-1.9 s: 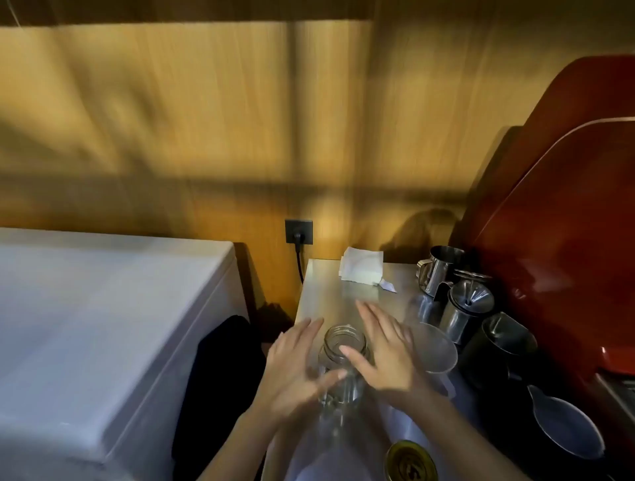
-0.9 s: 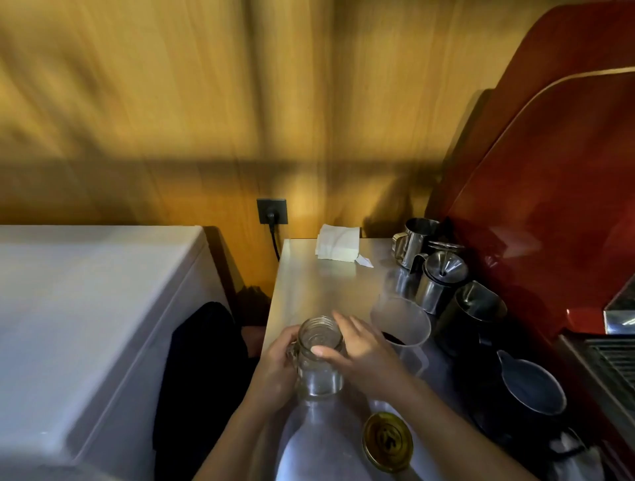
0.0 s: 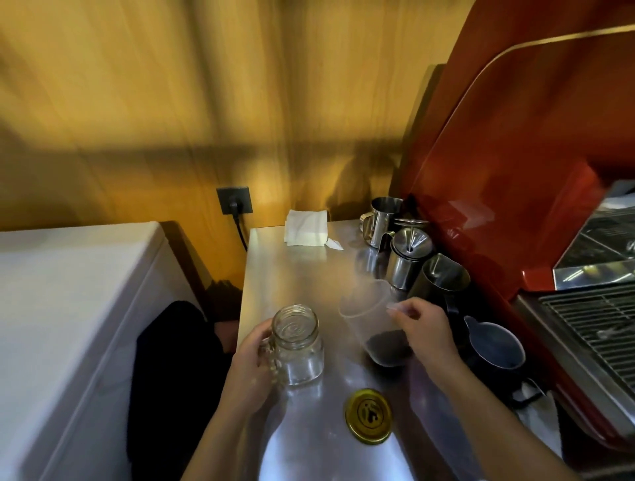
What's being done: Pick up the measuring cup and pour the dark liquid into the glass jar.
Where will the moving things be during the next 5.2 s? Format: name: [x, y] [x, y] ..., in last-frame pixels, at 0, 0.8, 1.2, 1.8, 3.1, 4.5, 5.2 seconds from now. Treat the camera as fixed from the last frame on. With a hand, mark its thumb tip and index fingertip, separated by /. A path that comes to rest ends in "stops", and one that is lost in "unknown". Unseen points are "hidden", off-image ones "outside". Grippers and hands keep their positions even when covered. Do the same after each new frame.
translucent plastic measuring cup: [377, 323] [355, 281] [325, 286] [303, 293] [291, 293] [282, 291] [282, 290]
left hand: [279, 348]/[290, 318] [318, 369]/[277, 308] [318, 362]/[286, 312] [319, 360]/[283, 314] stops
right hand: [388, 309]/[394, 321] [370, 247]/[366, 251] [325, 252]/[329, 253] [291, 270]/[299, 261] [279, 293]/[288, 274] [279, 300]/[293, 282] [283, 301]/[293, 283]

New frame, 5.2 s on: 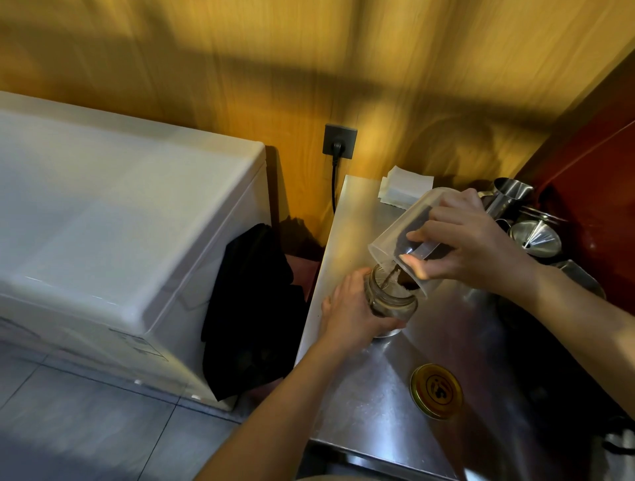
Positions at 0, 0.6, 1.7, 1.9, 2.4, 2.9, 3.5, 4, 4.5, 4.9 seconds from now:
right hand: [403, 252]/[417, 238] [402, 247]/[418, 238] [405, 251]/[418, 242] [404, 252]/[418, 242] [404, 252]/[420, 243] [406, 256]/[417, 243] [399, 256]/[416, 245] [405, 254]/[418, 243] [405, 263]/[415, 245] [409, 266]/[415, 246]

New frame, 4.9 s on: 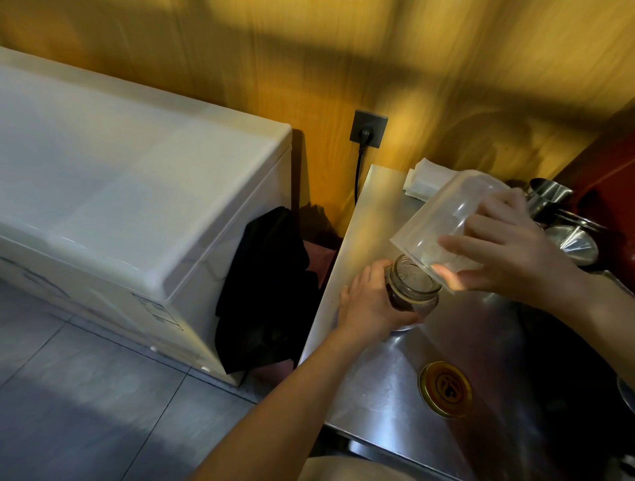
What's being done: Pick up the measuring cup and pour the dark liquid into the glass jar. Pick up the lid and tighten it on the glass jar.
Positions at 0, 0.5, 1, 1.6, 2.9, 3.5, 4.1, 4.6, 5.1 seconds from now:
clear glass jar: [411, 293] [412, 294] [412, 297] [411, 296] [407, 295] [407, 297] [406, 304] stops
translucent plastic measuring cup: [447, 228] [452, 235] [459, 238] [491, 264] [491, 295] stops
gold metal jar lid: [446, 389] [446, 389] [446, 389] [446, 389] [446, 389] [445, 392] [434, 284] [420, 281] [420, 282]
left hand: [426, 315]/[394, 262] [426, 317]/[393, 265] [427, 319]/[395, 265] [429, 322]/[397, 263] [418, 325]/[398, 267] [420, 328]/[398, 268] [426, 326]/[404, 272] [425, 328]/[403, 276] [416, 329]/[403, 280]
right hand: [433, 257]/[441, 238] [435, 265]/[442, 247] [445, 264]/[453, 250] [532, 244]/[526, 261] [483, 360]/[506, 350] [428, 408]/[444, 371] [414, 300]/[436, 268] [408, 302]/[417, 265] [414, 304]/[407, 260]

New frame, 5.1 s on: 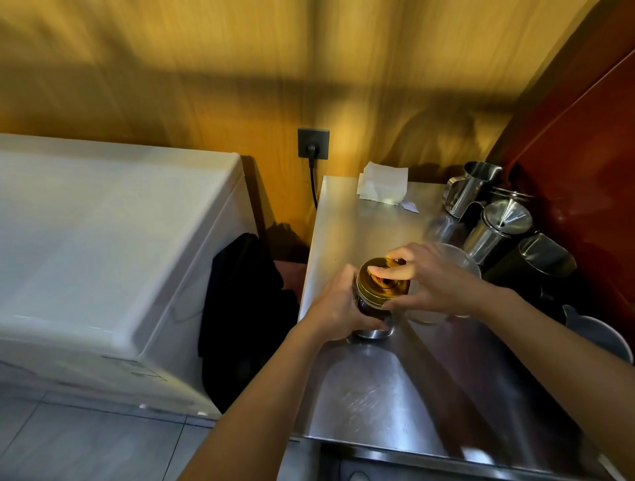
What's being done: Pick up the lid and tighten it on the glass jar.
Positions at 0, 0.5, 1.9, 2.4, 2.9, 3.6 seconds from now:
clear glass jar: [376, 306] [376, 310] [381, 311] [386, 320] [382, 321] [381, 322]
gold metal jar lid: [383, 281] [383, 283] [386, 292] [390, 296] [387, 295] [384, 294]
left hand: [389, 326]/[368, 281] [389, 326]/[367, 279] [397, 332]/[370, 286] [389, 338]/[376, 283] [397, 334]/[376, 279] [400, 337]/[367, 283]
right hand: [381, 303]/[367, 263] [379, 304]/[359, 265] [388, 316]/[357, 281] [378, 318]/[366, 278] [370, 309]/[379, 280] [363, 304]/[377, 277]

